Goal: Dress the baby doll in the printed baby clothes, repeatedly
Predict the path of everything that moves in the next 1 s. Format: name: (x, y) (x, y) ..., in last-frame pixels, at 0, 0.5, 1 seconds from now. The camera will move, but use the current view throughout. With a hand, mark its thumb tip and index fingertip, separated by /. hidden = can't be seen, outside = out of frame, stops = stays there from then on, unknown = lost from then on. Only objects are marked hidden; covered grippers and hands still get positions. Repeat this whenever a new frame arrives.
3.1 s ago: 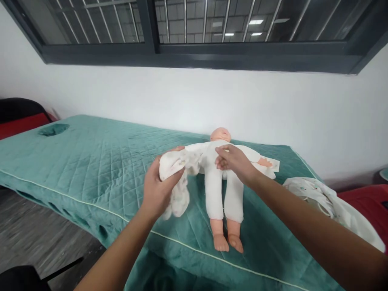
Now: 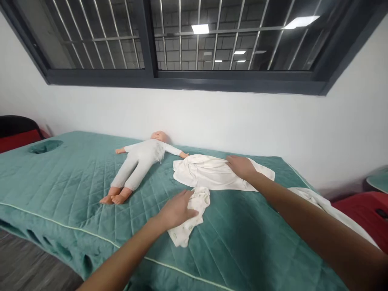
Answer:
baby pants with small olive print: (190, 215) (215, 199) (228, 196)
white baby shirt: (218, 173) (247, 197) (260, 190)
left hand: (196, 210)/(196, 197) (224, 193)/(236, 180) (237, 185)/(237, 182)
right hand: (227, 163)/(227, 163) (245, 194)/(237, 195) (265, 210)/(264, 179)

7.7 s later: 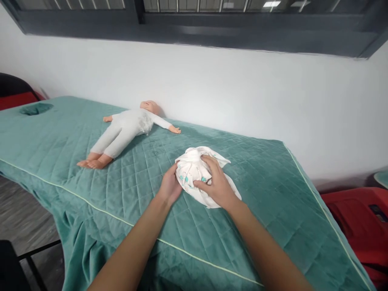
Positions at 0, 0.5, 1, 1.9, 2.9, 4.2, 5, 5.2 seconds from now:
baby pants with teal print: hidden hidden (239, 157) (210, 192) (295, 209) (322, 214) (294, 202) (294, 202)
left hand: (184, 160)/(190, 158) (183, 161)/(191, 157) (177, 158)/(183, 151) (188, 163)/(188, 157) stops
right hand: (193, 183)/(200, 158) (199, 185)/(201, 175) (236, 162)/(243, 159) (210, 197)/(210, 189) (303, 217)/(306, 207) (351, 200)/(346, 202) (303, 205)/(295, 193) (302, 202)/(297, 191)

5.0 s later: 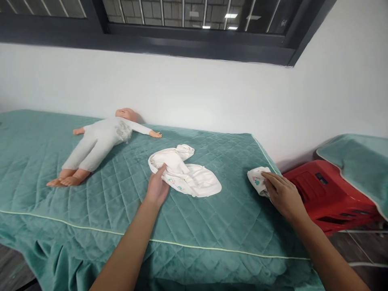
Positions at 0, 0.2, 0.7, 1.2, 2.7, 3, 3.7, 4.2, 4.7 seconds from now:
baby shirt with teal print: (184, 173) (184, 173) (173, 171) (179, 151) (190, 181) (195, 170) (196, 161) stops
baby pants with teal print: (259, 180) (259, 180) (270, 187) stops
left hand: (167, 164)/(167, 157) (168, 164)/(167, 158) (180, 156)/(179, 155) (134, 134)/(145, 123) (177, 160)/(172, 151) (182, 152)/(176, 144) (186, 143)/(181, 139) (186, 142)/(181, 140) (187, 146)/(180, 142)
right hand: (266, 181)/(261, 173) (265, 179)/(262, 172) (195, 154)/(189, 136) (224, 130)/(206, 124) (199, 163)/(204, 155) (206, 156)/(209, 148) (200, 146)/(210, 138) (200, 146)/(209, 142) (198, 148)/(207, 143)

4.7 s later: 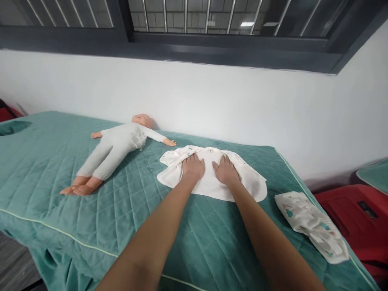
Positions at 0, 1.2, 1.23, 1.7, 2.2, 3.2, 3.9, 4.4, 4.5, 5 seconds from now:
left hand: (202, 158)/(194, 153) (204, 194)/(196, 179) (203, 195)/(196, 180) (196, 231)/(193, 206) (164, 169)/(157, 162) (155, 147)/(160, 143) (183, 157)/(180, 162) (172, 155)/(171, 157) (174, 154)/(174, 155) (186, 159)/(187, 150)
right hand: (214, 161)/(224, 156) (208, 199)/(218, 185) (208, 201)/(218, 186) (208, 238)/(219, 213) (200, 187)/(204, 175) (190, 150)/(194, 145) (196, 147)/(197, 144) (186, 157)/(186, 146) (186, 156)/(188, 146) (192, 155)/(187, 152)

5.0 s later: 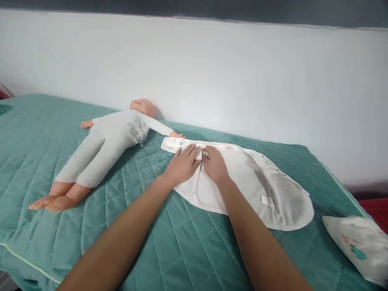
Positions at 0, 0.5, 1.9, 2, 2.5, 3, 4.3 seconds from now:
baby shirt with teal print: (236, 184) (229, 180) stops
left hand: (199, 160)/(200, 148) (199, 159)/(197, 149) (192, 157)/(190, 152) (192, 157)/(190, 152) (192, 158)/(191, 153) (194, 157)/(194, 152) (219, 162)/(215, 157)
right hand: (207, 155)/(200, 151) (217, 160)/(215, 148) (303, 182)/(306, 171) (301, 177)/(301, 165) (280, 165)/(277, 159) (261, 172)/(256, 158) (267, 170)/(257, 161)

